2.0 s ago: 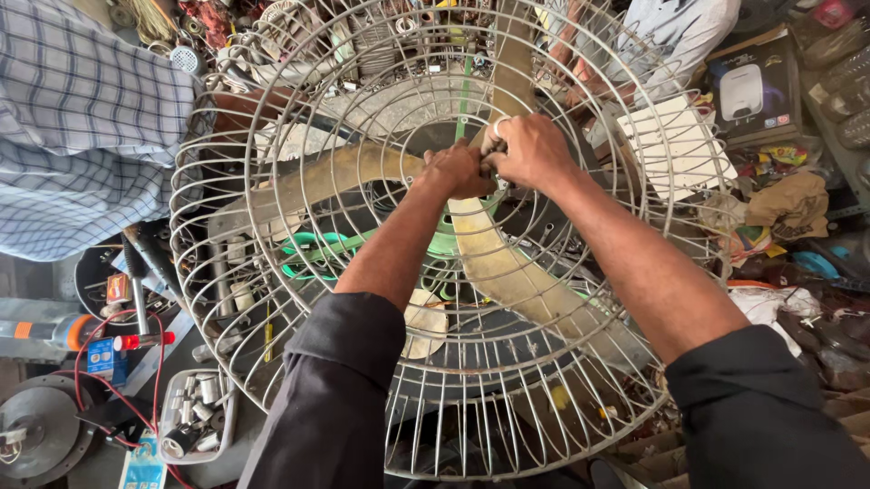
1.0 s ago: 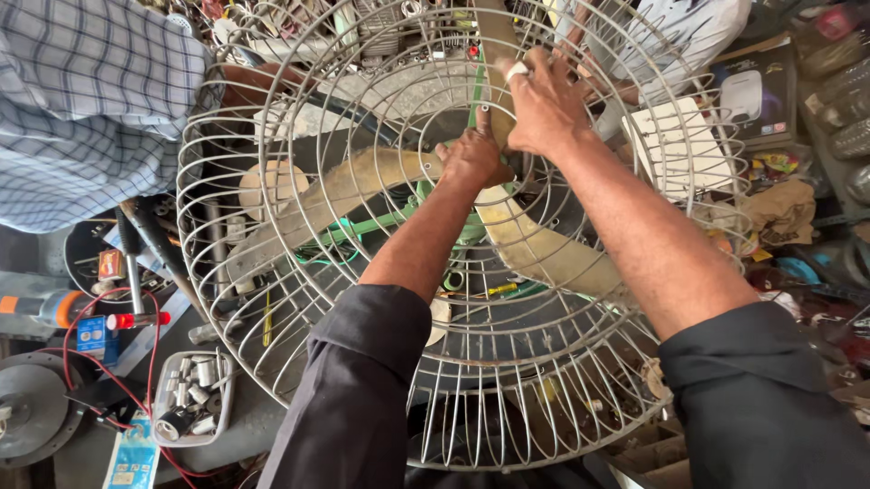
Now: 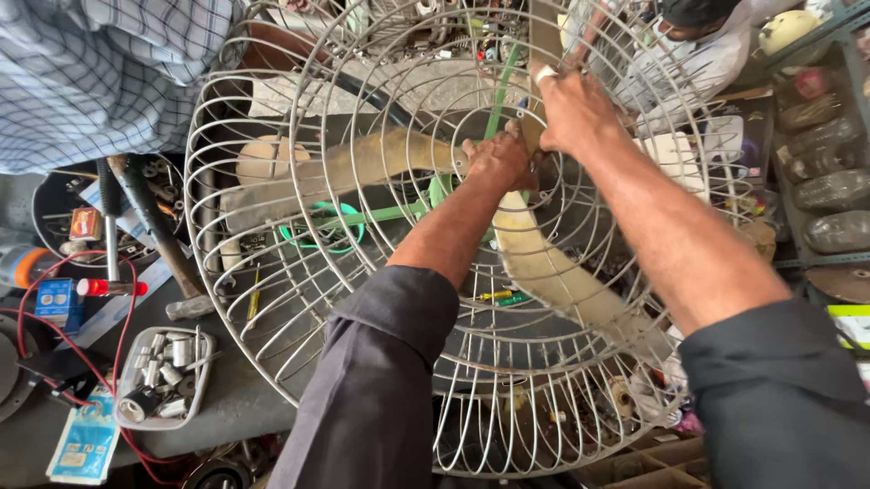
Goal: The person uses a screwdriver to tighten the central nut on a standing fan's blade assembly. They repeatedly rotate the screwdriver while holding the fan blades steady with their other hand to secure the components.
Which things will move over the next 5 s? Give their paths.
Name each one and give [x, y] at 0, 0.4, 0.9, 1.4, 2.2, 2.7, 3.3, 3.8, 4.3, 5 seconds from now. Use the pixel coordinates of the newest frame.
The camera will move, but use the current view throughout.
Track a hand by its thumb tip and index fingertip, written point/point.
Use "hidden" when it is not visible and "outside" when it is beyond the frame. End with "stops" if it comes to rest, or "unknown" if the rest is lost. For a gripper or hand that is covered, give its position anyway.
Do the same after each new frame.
standing fan with wire cage: [478, 193] [478, 186] [472, 186] [481, 189] hidden hidden [553, 204] [553, 204] [516, 192] [507, 192]
screwdriver: hidden hidden hidden hidden hidden hidden hidden [756, 213] [574, 158] [564, 162]
left hand: [538, 182]/[508, 122] [530, 192]/[530, 150] [529, 190]/[535, 152] [524, 179]/[526, 138] unknown
right hand: [553, 139]/[540, 77] [525, 118]/[471, 76] [521, 134]/[458, 94] [543, 148]/[522, 79] unknown

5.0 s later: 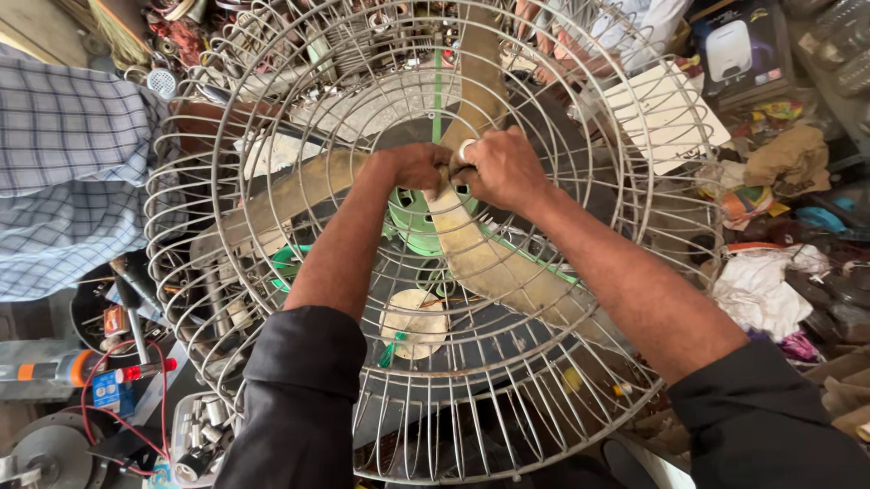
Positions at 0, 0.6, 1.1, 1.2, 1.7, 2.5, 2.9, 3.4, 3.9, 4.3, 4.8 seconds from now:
screwdriver: [462, 166] [465, 171] [456, 176] [456, 176] [467, 154] [470, 145] [467, 148] [467, 150] hidden hidden hidden
left hand: [431, 198]/[454, 177] [433, 198]/[448, 178] [434, 198]/[451, 174] [434, 197]/[451, 174] [436, 195]/[456, 175] [443, 194]/[454, 180] [471, 182]/[449, 152] [473, 176]/[434, 122] [470, 184]/[438, 130] [473, 179]/[438, 127] [474, 183]/[458, 144]
right hand: [460, 179]/[458, 170] [461, 184]/[459, 175] [454, 182]/[457, 178] [454, 183]/[459, 179] [451, 165]/[460, 155] [458, 158]/[460, 150] [465, 155]/[465, 149] [465, 160]/[463, 152] [465, 154]/[467, 84] [465, 150]/[461, 62] [439, 138]/[393, 116]

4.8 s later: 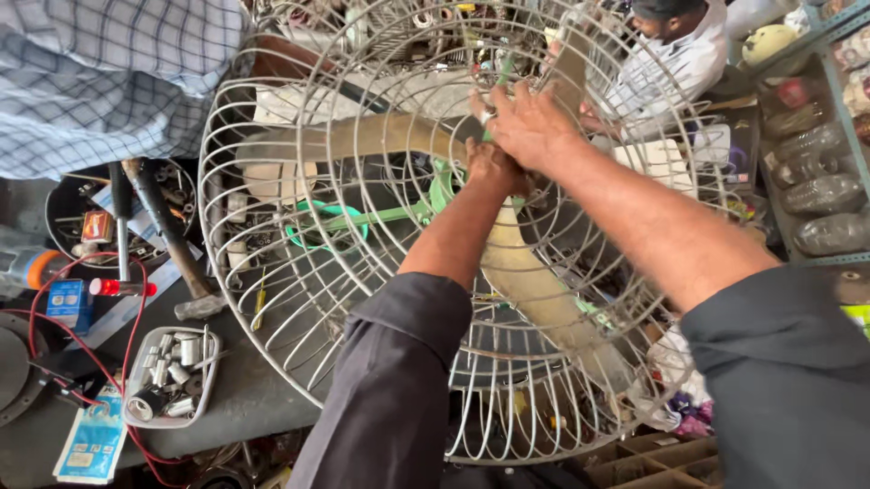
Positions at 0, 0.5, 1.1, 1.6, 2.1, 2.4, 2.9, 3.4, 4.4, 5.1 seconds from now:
standing fan with wire cage: [478, 190] [473, 189] [469, 186] [465, 192] [478, 181] [506, 193] [507, 207] [517, 210] [472, 203] [533, 201]
screwdriver: hidden hidden hidden hidden [649, 193] [738, 397] hidden hidden hidden hidden
left hand: [530, 189]/[521, 149] [534, 178]/[528, 143] [527, 187]/[523, 150] [512, 196]/[542, 153] [518, 185]/[529, 105] [520, 186]/[545, 157] [509, 186]/[532, 150] [514, 188]/[548, 149] [497, 182]/[496, 173] [500, 150]/[496, 144]
right hand: [514, 138]/[478, 104] [513, 131]/[457, 99] [524, 125]/[469, 91] [509, 140]/[457, 117] [651, 204]/[691, 148] [719, 392]/[741, 387] [551, 332]/[557, 319] [527, 312]/[530, 297] [554, 349]/[552, 332] [643, 332]/[632, 318]

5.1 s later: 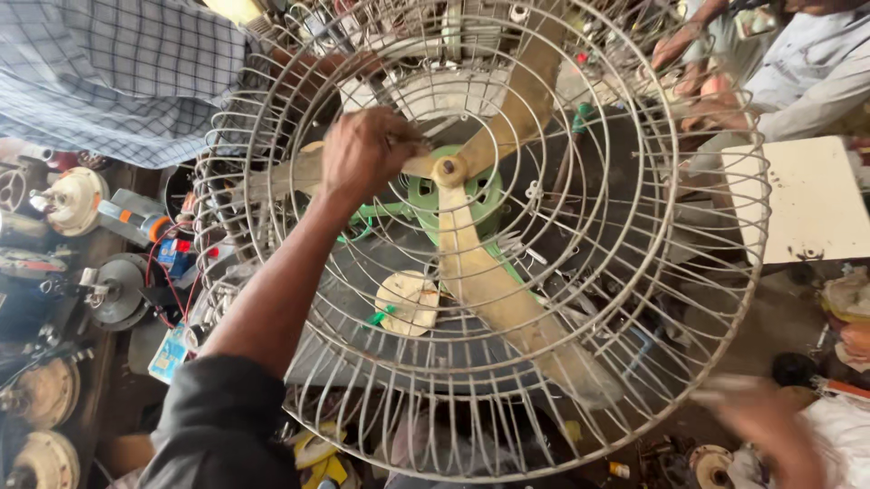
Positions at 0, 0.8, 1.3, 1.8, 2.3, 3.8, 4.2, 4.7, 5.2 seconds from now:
screwdriver: hidden [485, 181] [496, 171] [495, 172] [495, 169] [499, 159] [494, 157] [498, 157] [504, 156]
left hand: [424, 146]/[423, 140] [481, 176]/[494, 159] [468, 200]/[499, 176] [464, 200]/[495, 174] [462, 197]/[492, 172] [477, 201]/[498, 173] [471, 206]/[500, 174] [493, 187]/[502, 174] [491, 185]/[499, 179]
right hand: [674, 380]/[670, 360] [490, 183]/[486, 172] [506, 181]/[504, 175] [498, 182]/[509, 179] [501, 179]/[505, 175] [494, 167]/[500, 163] [486, 163]/[496, 162] [489, 167]/[495, 161] [496, 167]/[511, 154]

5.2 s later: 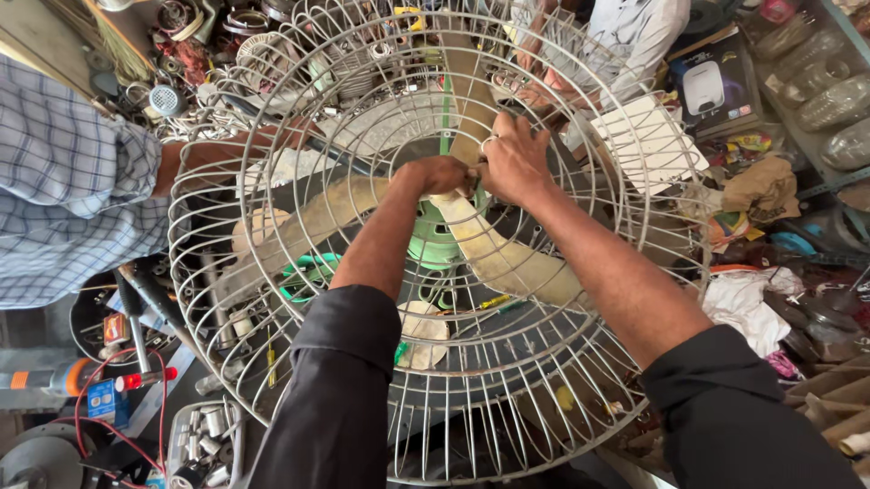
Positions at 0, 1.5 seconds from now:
left hand: [470, 192]/[470, 188] [473, 196]/[460, 161]
right hand: [478, 174]/[485, 160] [489, 169]/[480, 137]

